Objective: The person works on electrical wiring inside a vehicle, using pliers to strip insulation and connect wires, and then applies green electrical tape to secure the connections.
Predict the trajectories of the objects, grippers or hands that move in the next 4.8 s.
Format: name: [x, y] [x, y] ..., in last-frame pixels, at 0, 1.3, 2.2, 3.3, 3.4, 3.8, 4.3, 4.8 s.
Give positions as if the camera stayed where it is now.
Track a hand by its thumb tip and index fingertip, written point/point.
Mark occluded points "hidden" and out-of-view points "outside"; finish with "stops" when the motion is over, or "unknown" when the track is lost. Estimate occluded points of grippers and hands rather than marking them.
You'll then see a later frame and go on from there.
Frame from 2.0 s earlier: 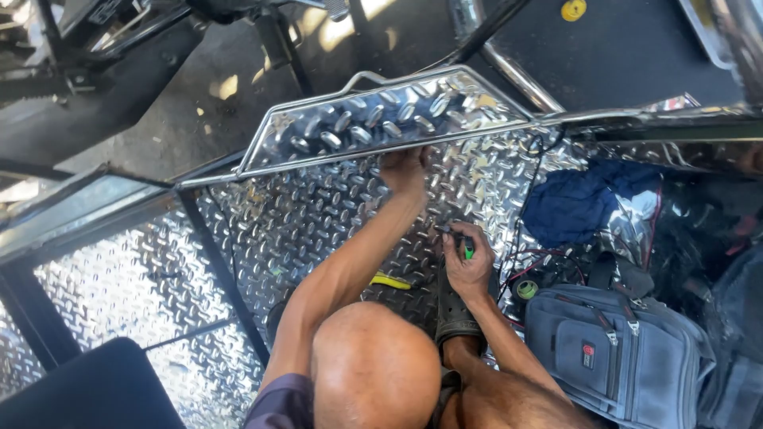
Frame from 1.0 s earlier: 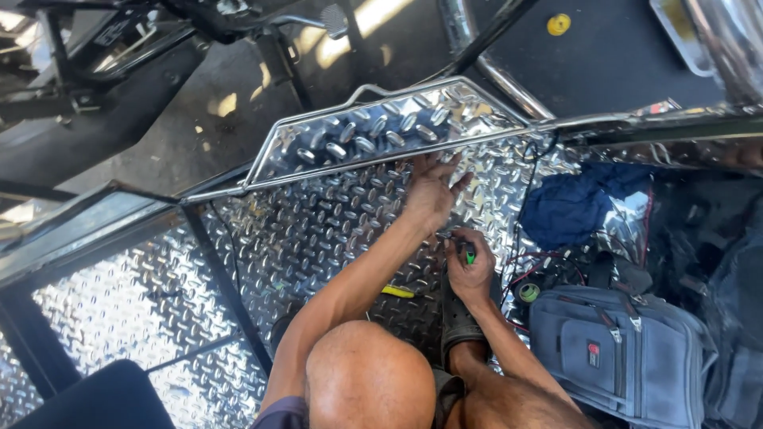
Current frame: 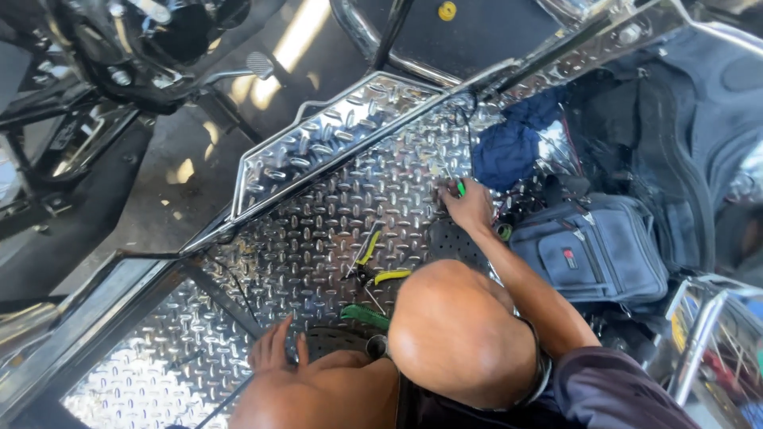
green lighter: [460, 188] [473, 193] [333, 349] [237, 378] [234, 387] [228, 366] [215, 361] [227, 366]
white zip tie: hidden hidden [333, 380] [241, 389] [240, 398] [225, 378] [229, 364] [241, 393]
left hand: [302, 338]/[292, 317] [311, 325]/[306, 307] [338, 401]/[327, 392] outside outside outside [260, 362]/[256, 359] [247, 402]/[246, 400]
right hand: [442, 190]/[453, 195] [463, 195]/[474, 182] [331, 372]/[329, 369] [240, 386]/[233, 395] [237, 397]/[235, 398] [219, 379]/[222, 376] [225, 375]/[225, 371] [236, 386]/[225, 377]

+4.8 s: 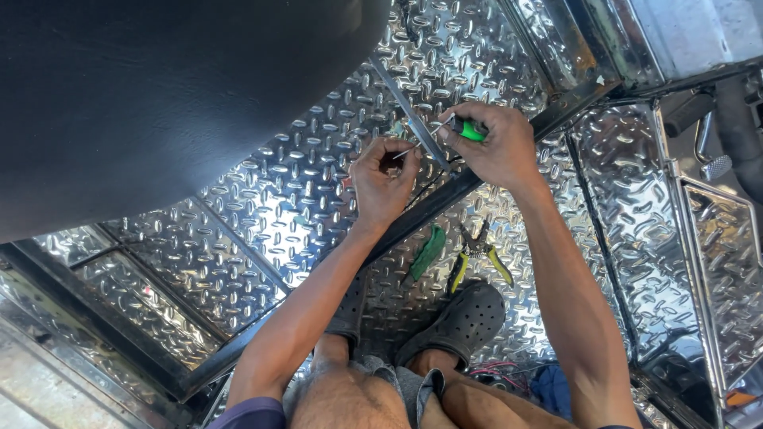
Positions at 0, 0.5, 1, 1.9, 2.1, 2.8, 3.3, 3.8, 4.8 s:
green lighter: [470, 130] [473, 138] [483, 116] [472, 143] [470, 147] [477, 150] [480, 139] [487, 114] [467, 126]
white zip tie: [423, 139] [430, 135] [437, 130] [434, 136] [434, 135] [435, 138] [439, 142] [447, 124] [444, 126]
left hand: [412, 148]/[412, 146] [422, 141]/[421, 139] [400, 142]/[398, 135] [429, 141]/[429, 131] [427, 142]/[427, 130] [436, 146]/[434, 139] [447, 142]/[443, 136] [433, 143]/[431, 134] [418, 142]/[416, 128]
right hand: [435, 135]/[444, 119] [440, 134]/[442, 129] [452, 115]/[459, 114] [436, 134]/[441, 131] [436, 131]/[439, 132] [438, 141]/[441, 140] [450, 134]/[455, 135] [473, 105]/[484, 101] [439, 127]/[458, 142]

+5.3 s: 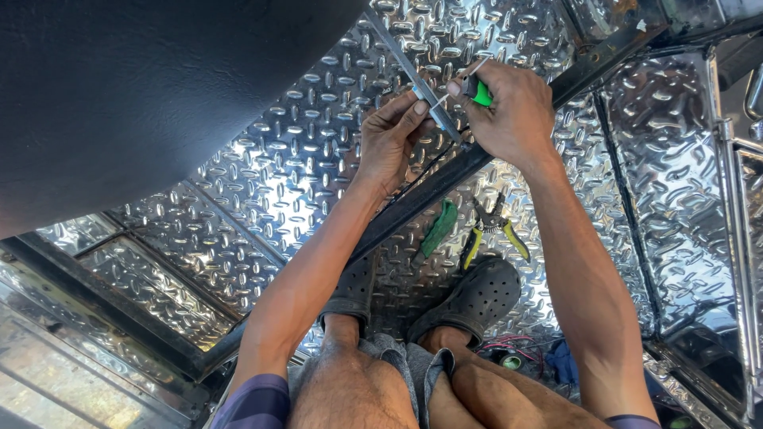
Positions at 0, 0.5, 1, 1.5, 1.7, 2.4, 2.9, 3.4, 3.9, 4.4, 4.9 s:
green lighter: [479, 92] [476, 97] [468, 109] [463, 112] [571, 114] [516, 246] [530, 207] [442, 119] [440, 131] stops
white zip tie: [453, 91] [452, 90] [449, 96] [446, 98] [447, 97] [443, 108] [443, 92] [430, 109] [418, 119] [416, 123] [411, 119]
left hand: [421, 110]/[421, 93] [421, 110]/[422, 94] [420, 110]/[419, 96] [419, 108]/[419, 95] [418, 108]/[417, 98] [436, 113]/[449, 102] [429, 120]/[440, 88] [407, 105]/[435, 88] [405, 106]/[417, 105] [418, 105]/[437, 100] [418, 111]/[440, 109]
right hand: [452, 87]/[475, 104] [449, 94]/[469, 107] [438, 98]/[447, 109] [434, 101]/[444, 115] [517, 104]/[554, 51] [509, 238]/[512, 228] [522, 194]/[523, 181] [427, 127]/[448, 118] [429, 126]/[448, 129] [430, 133]/[442, 130] [428, 133]/[444, 131]

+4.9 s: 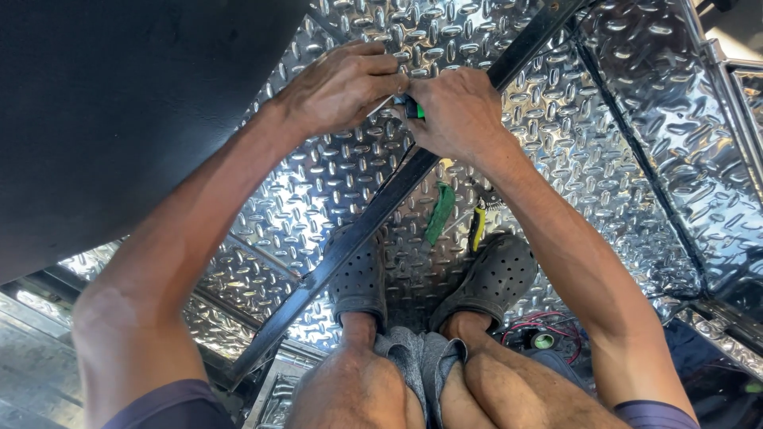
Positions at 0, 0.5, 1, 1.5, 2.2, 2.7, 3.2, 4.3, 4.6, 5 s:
green lighter: [416, 110] [415, 111] [416, 110] [416, 106] [550, 202] [557, 209] stops
yellow-handled wire stripper pliers: [483, 211] [483, 211] [483, 211] [483, 211] [483, 211] [496, 206] [541, 265] [400, 106] [395, 106] [417, 112]
white zip tie: [380, 105] [374, 113] [397, 95] [372, 118] [382, 107] [398, 102] [390, 103] [399, 106] [391, 103] [377, 109]
left hand: [386, 96]/[406, 88] [372, 89]/[402, 90] [389, 88]/[404, 82] [395, 94]/[396, 87] [378, 87]/[385, 89] [392, 116]/[392, 106] [389, 115]/[390, 107] [393, 113]/[397, 104] [384, 114]/[388, 109] [376, 114]/[378, 118]
right hand: [402, 116]/[419, 110] [396, 116]/[411, 105] [406, 118]/[424, 110] [408, 121]/[424, 112] [541, 202]/[561, 183] [508, 224]/[520, 201] [582, 291]/[530, 232] [413, 106]/[413, 82] [406, 107]/[404, 97] [438, 111]/[419, 85]

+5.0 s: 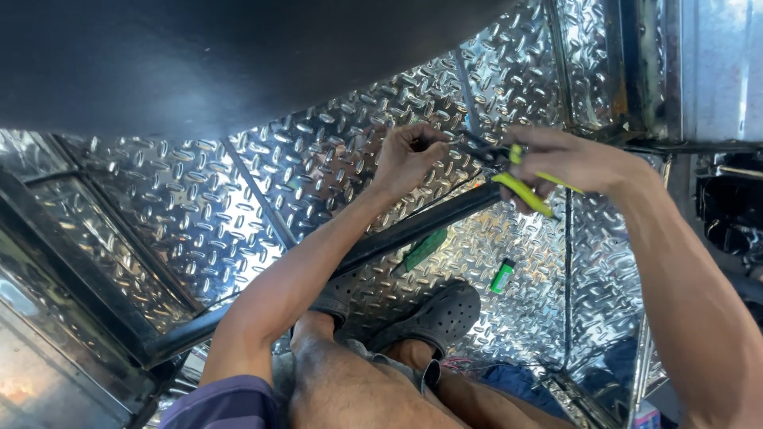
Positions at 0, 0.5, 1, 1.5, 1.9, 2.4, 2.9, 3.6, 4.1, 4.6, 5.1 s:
yellow-handled wire stripper pliers: [507, 166] [515, 301] [491, 306] [472, 338] stops
white zip tie: hidden hidden hidden [456, 273] [401, 207] [283, 226] [286, 229] [278, 227] [287, 223] stops
left hand: [447, 146]/[448, 150] [430, 290]/[426, 282] [468, 249]/[478, 245] [480, 294]/[469, 291] [249, 231]/[248, 232] [261, 243]/[263, 238] [281, 235]/[284, 232] [247, 233]/[242, 236] [274, 231]/[275, 227] [269, 237]/[273, 234] [277, 237]/[279, 237]
right hand: [517, 171]/[491, 142] [491, 307]/[511, 287] [480, 318]/[500, 297] [471, 287]/[466, 271] [441, 231]/[431, 216] [291, 229]/[287, 224] [305, 233]/[300, 223] [304, 213]/[305, 208] [299, 228]/[296, 216] stops

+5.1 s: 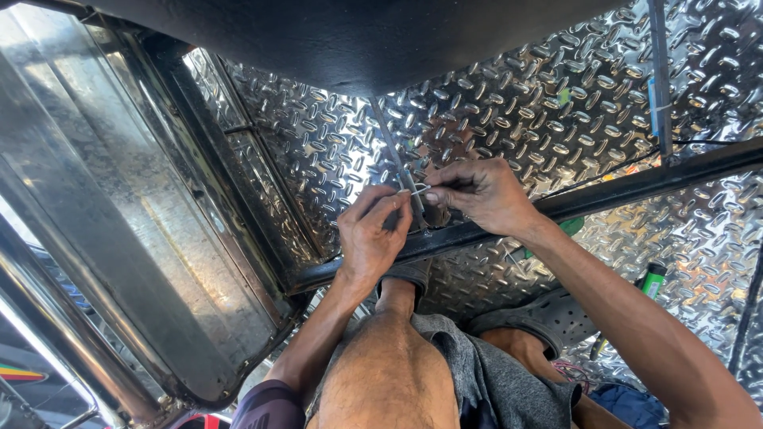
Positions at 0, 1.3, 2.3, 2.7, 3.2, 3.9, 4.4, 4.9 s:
white zip tie: [418, 191] [442, 188] [416, 191] [418, 190] [416, 192] stops
left hand: [407, 199]/[410, 198] [431, 193]/[430, 189] [411, 189]/[410, 182] [415, 196]/[407, 178] [407, 192]/[403, 181] [407, 195]/[401, 177] [405, 196]/[403, 190] [405, 199]/[401, 198]
right hand: [431, 195]/[428, 180] [458, 183]/[460, 188] [430, 191]/[425, 195] [434, 195]/[427, 199] [429, 193]/[423, 198] [434, 188]/[430, 195] [432, 190]/[424, 192] [424, 190]/[415, 194]

